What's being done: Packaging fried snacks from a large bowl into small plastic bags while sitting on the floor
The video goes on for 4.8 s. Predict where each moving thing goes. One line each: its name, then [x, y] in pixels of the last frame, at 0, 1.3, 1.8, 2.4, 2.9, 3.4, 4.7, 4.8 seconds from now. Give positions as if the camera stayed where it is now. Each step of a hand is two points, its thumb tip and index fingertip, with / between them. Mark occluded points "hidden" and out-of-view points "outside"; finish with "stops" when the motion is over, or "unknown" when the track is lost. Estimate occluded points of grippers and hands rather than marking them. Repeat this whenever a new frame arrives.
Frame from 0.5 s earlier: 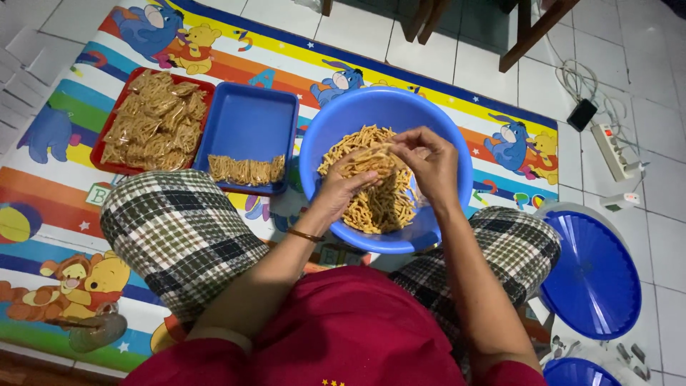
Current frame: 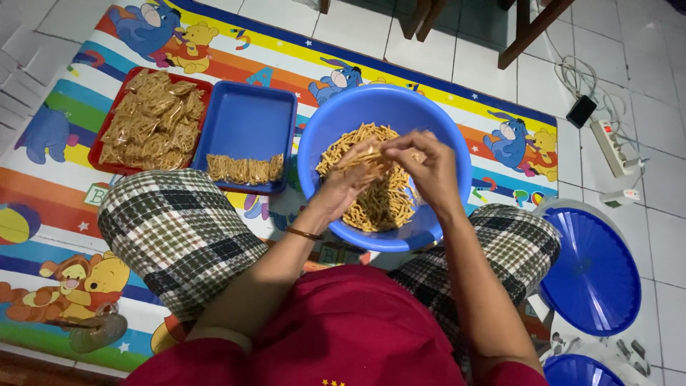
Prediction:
small clear plastic bag of snack sticks: [367, 162] [349, 132] [344, 127] [372, 144] [375, 160] [374, 157] [337, 129] [334, 130]
fried snack stick: hidden hidden hidden [435, 127] [388, 147] hidden hidden hidden
left hand: [368, 158]/[375, 136] [341, 137]/[341, 117] [342, 140]/[334, 116] [359, 152]/[357, 132] [373, 169]/[372, 147] [369, 156]/[369, 139] [329, 130]/[327, 121] [326, 129]/[324, 121]
right hand: [386, 154]/[388, 148] [393, 188]/[389, 184] [367, 177]/[366, 167] [445, 138]/[453, 131] [396, 157]/[402, 145] [393, 148]/[403, 141] [386, 146]/[387, 143] [376, 147]/[373, 143]

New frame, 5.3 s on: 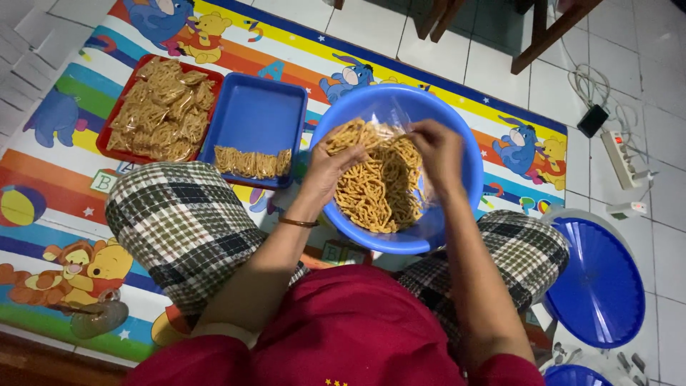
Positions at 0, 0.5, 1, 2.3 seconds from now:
small clear plastic bag of snack sticks: [360, 134] [384, 153] [383, 161] [374, 144]
left hand: [357, 147]/[347, 126] [383, 172]/[375, 136] [387, 176]/[382, 143] [368, 156]/[361, 139]
right hand: [409, 138]/[408, 129] [419, 142]/[433, 118] [406, 151]/[427, 111] [377, 177]/[372, 173]

